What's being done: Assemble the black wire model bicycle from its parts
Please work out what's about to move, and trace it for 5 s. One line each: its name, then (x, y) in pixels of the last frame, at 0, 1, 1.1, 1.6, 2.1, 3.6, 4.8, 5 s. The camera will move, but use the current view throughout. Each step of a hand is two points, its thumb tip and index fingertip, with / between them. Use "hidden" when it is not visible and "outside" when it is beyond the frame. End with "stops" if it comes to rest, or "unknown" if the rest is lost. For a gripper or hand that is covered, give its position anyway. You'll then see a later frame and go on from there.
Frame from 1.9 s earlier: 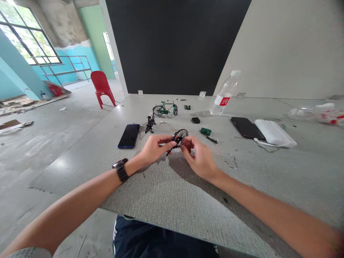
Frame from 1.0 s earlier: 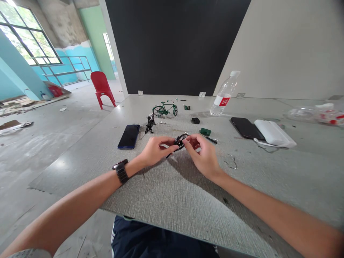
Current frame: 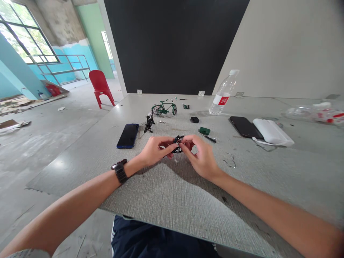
left hand: (178, 145)/(177, 149) (168, 137)/(173, 136) (167, 136)/(173, 135) (169, 139)/(176, 139) (171, 138)/(176, 133) (179, 147)/(181, 141) (179, 153)/(179, 143) (179, 153)/(180, 143)
right hand: (181, 144)/(182, 145) (189, 139)/(182, 134) (186, 139)/(179, 137) (179, 146)/(177, 146) (183, 146)/(179, 146) (180, 149)/(178, 149) (180, 149)/(179, 151) (180, 149)/(179, 152)

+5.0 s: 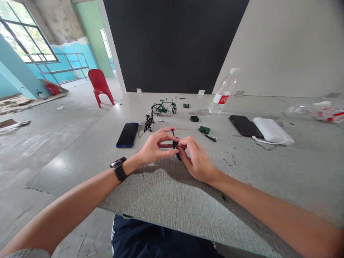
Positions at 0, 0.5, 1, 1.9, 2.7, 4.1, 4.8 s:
black model front wheel with fork: (177, 149) (177, 149) (177, 149) (177, 150) (175, 145) (181, 133) (177, 129)
left hand: (179, 152)/(180, 142) (179, 153)/(180, 143) (179, 152)/(180, 143) (178, 153)/(180, 143) (177, 147)/(175, 139) (175, 146)/(175, 149) (174, 141)/(172, 147)
right hand: (180, 148)/(179, 151) (180, 148)/(180, 151) (181, 148)/(180, 151) (180, 149)/(180, 151) (173, 154)/(177, 144) (187, 140)/(184, 128) (181, 142)/(184, 134)

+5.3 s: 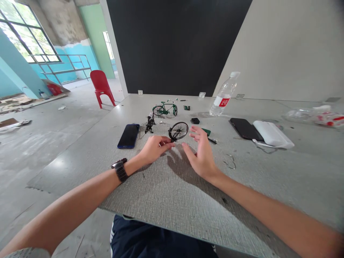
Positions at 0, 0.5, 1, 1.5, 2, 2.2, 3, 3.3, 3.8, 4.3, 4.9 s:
black model front wheel with fork: (179, 131) (181, 131) (182, 132) (185, 146) (183, 147) (183, 147) stops
left hand: (175, 144)/(173, 149) (176, 144)/(172, 150) (175, 144)/(173, 149) (172, 146)/(171, 146) (172, 149)/(168, 149) (174, 153)/(168, 149) (169, 148)/(166, 150) (173, 152)/(166, 147) (154, 116)/(146, 108) (151, 113)/(159, 109) (149, 119)/(149, 123)
right hand: (183, 143)/(187, 131) (184, 143)/(187, 131) (183, 143)/(193, 125) (180, 146)/(179, 140) (180, 148)/(177, 142) (180, 148)/(177, 141) (179, 149)/(175, 140) (179, 149)/(176, 140) (180, 149)/(177, 141) stops

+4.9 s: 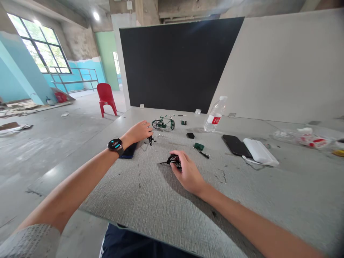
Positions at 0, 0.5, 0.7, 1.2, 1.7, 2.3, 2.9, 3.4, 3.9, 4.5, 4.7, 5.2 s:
black model front wheel with fork: (174, 161) (171, 164) (158, 181) (148, 180) (178, 160) (188, 154) (187, 152) stops
black model bicycle frame with rear wheel: (150, 139) (164, 138) (169, 143) (172, 146) (167, 140) (162, 142) (159, 144) (160, 151) (160, 156) stops
left hand: (148, 131)/(148, 135) (157, 135)/(162, 135) (162, 139)/(166, 141) (164, 141)/(169, 142) (164, 143)/(168, 137) (166, 145)/(167, 139) (166, 144)/(165, 141) (168, 149)/(169, 138) (168, 152)/(170, 138) (168, 154)/(172, 141) (167, 150)/(171, 139) (167, 150)/(171, 139)
right hand: (174, 163)/(170, 155) (171, 166)/(166, 156) (156, 185)/(148, 156) (147, 183)/(134, 160) (175, 162)/(172, 154) (182, 152)/(187, 145) (182, 151)/(186, 144) (180, 153)/(181, 149) (179, 154)/(177, 147) (182, 154)/(177, 146) stops

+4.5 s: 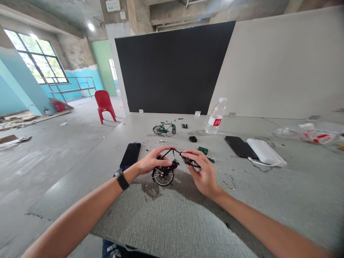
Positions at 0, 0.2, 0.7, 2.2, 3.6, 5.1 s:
black model front wheel with fork: (191, 162) (191, 162) (190, 161) (184, 155) (182, 165) (170, 158)
black model bicycle frame with rear wheel: (164, 168) (163, 166) (163, 166) (162, 169) (160, 170) (151, 163)
left hand: (173, 164)/(176, 149) (172, 160)/(174, 146) (171, 160)/(175, 147) (173, 166)/(175, 159) (173, 166)/(163, 168) (164, 158)/(156, 160)
right hand: (187, 162)/(182, 155) (189, 161)/(182, 155) (190, 161)/(181, 155) (182, 165)/(191, 144) (178, 170)/(178, 155) (180, 168)/(175, 160)

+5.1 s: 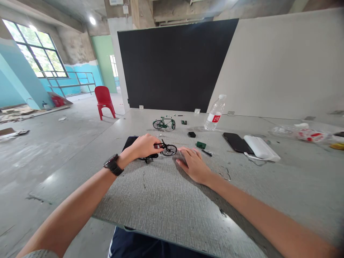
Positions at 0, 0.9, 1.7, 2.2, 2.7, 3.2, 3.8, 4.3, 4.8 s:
right hand: (179, 160)/(174, 152) (178, 160)/(173, 150) (178, 160)/(175, 155) (223, 167)/(222, 163) (223, 167)/(224, 168) (217, 166)/(220, 165) (208, 150)/(206, 152) (209, 153)/(206, 155) (196, 142)/(192, 143)

